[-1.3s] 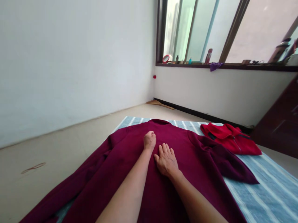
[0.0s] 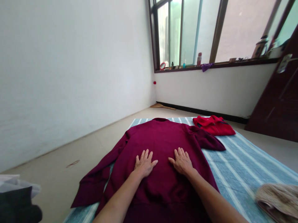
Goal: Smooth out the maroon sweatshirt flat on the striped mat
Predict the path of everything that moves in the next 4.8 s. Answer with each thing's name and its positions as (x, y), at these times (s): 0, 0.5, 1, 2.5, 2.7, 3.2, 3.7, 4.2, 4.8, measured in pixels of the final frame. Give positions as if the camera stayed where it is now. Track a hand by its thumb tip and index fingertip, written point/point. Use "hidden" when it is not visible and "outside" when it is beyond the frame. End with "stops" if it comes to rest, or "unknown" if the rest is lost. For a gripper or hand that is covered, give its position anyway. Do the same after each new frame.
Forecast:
right hand: (169, 158)/(176, 150) (175, 162)/(181, 153) (175, 163)/(181, 154) unknown

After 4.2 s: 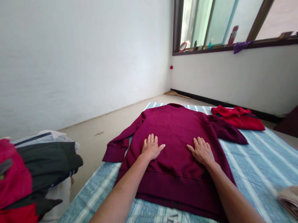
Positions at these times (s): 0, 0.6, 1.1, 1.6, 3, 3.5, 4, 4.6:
right hand: (188, 146)/(194, 139) (180, 159)/(181, 151) (171, 199)/(166, 192) (171, 199)/(169, 200) (198, 207)/(193, 206) (194, 210)/(198, 217) (225, 171)/(229, 164) (226, 170)/(225, 174)

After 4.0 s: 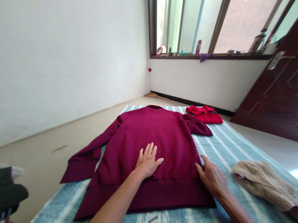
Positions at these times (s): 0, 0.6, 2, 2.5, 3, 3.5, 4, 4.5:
right hand: (198, 163)/(201, 157) (199, 163)/(198, 167) (202, 166)/(200, 170) (205, 167)/(204, 170) (200, 166)/(201, 171) (199, 165)/(201, 168) (178, 172)/(185, 159) (161, 162)/(164, 151)

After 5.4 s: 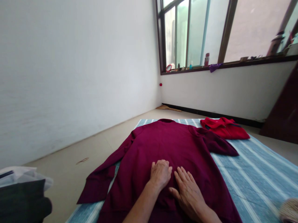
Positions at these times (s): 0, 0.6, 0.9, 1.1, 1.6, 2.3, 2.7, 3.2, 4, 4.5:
right hand: (170, 188)/(174, 172) (170, 189)/(174, 173) (170, 188)/(174, 173) (170, 188)/(174, 172) (170, 188)/(174, 173) (172, 187)/(173, 173) (175, 184)/(173, 179) stops

